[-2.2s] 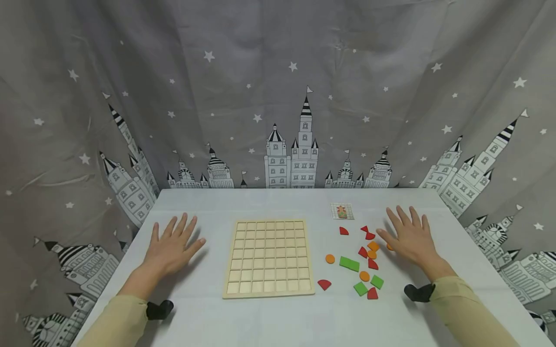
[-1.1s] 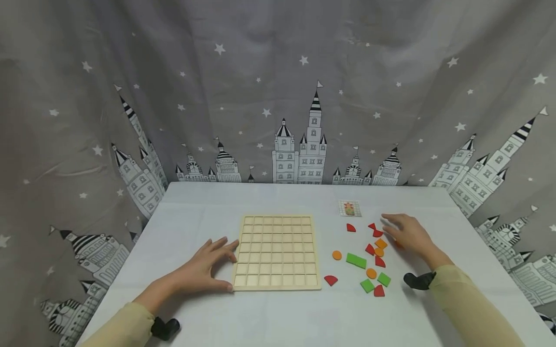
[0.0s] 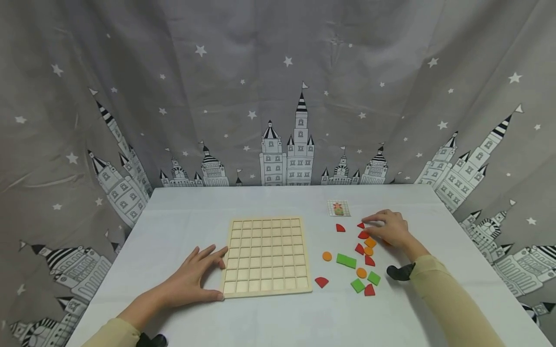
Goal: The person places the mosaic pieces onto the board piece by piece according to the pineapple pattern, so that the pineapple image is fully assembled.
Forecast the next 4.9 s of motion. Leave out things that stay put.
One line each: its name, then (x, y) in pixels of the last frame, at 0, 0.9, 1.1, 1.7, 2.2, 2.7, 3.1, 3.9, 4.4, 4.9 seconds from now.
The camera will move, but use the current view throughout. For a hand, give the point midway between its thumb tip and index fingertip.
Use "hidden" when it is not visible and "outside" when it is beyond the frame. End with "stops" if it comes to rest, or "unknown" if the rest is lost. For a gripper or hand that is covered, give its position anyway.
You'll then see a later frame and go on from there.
red triangle tile: (361, 226) (360, 225) (360, 226) (304, 220) (270, 230) (266, 233) stops
right hand: (352, 225) (352, 225) (351, 225) (296, 221) (260, 230) (257, 232) (257, 232) (257, 233) (277, 220) (351, 233)

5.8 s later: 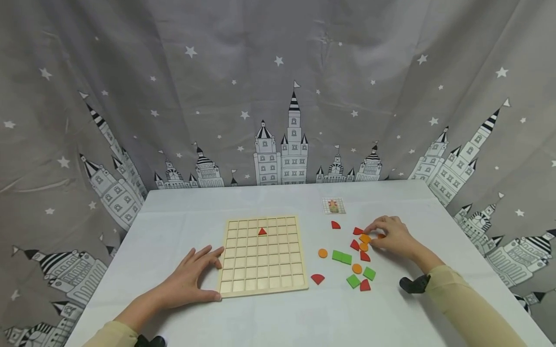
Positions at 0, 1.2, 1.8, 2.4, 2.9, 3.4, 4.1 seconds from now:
orange square tile: (366, 238) (336, 226) (268, 241) (263, 240) stops
right hand: (357, 238) (330, 227) (261, 240) (255, 240) (254, 240) (274, 232) (340, 227)

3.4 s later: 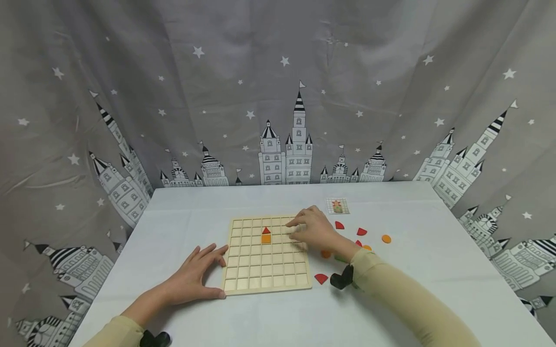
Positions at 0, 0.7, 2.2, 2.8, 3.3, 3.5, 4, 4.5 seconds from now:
red quarter-circle tile: (361, 232) hidden (360, 231) (359, 231) (359, 228) (335, 221) (277, 236) (277, 236)
right hand: (278, 231) (343, 227) (349, 231) (352, 231) (349, 228) (325, 222) (267, 236) (267, 236)

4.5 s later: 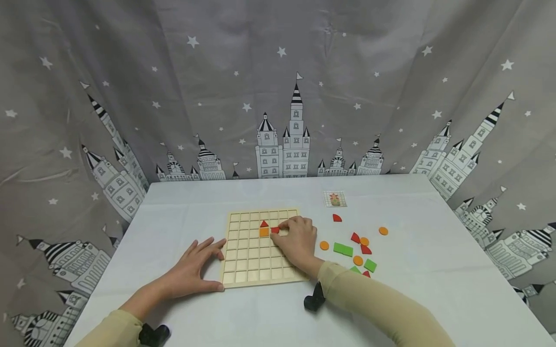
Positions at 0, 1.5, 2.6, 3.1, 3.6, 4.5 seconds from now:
right hand: (265, 231) (291, 218) (325, 220) stops

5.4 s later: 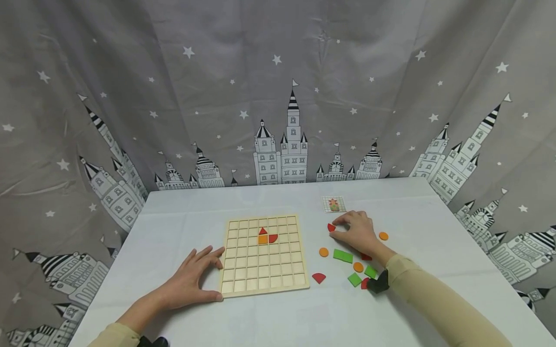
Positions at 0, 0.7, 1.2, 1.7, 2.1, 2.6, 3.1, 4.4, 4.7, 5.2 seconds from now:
red quarter-circle tile: (331, 227) (330, 227) (330, 227) (293, 228) (260, 237) (253, 239) stops
right hand: (321, 228) (323, 229) (323, 229) (286, 230) (254, 238) (246, 240) (246, 239) (242, 236) (244, 237) (256, 229)

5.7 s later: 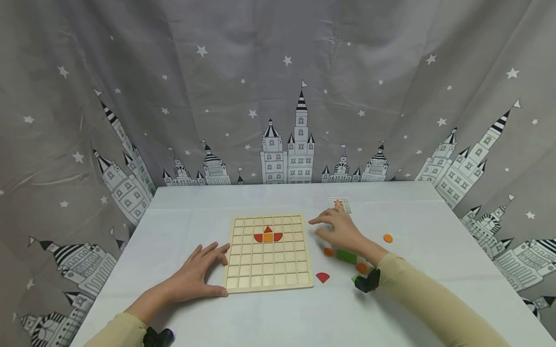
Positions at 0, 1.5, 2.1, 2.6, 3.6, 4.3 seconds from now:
orange round tile: (387, 238) (387, 238) (388, 237) (388, 237) (295, 241) (268, 247)
right hand: (303, 226) (370, 235) (378, 236) (377, 237) (284, 242) (258, 245)

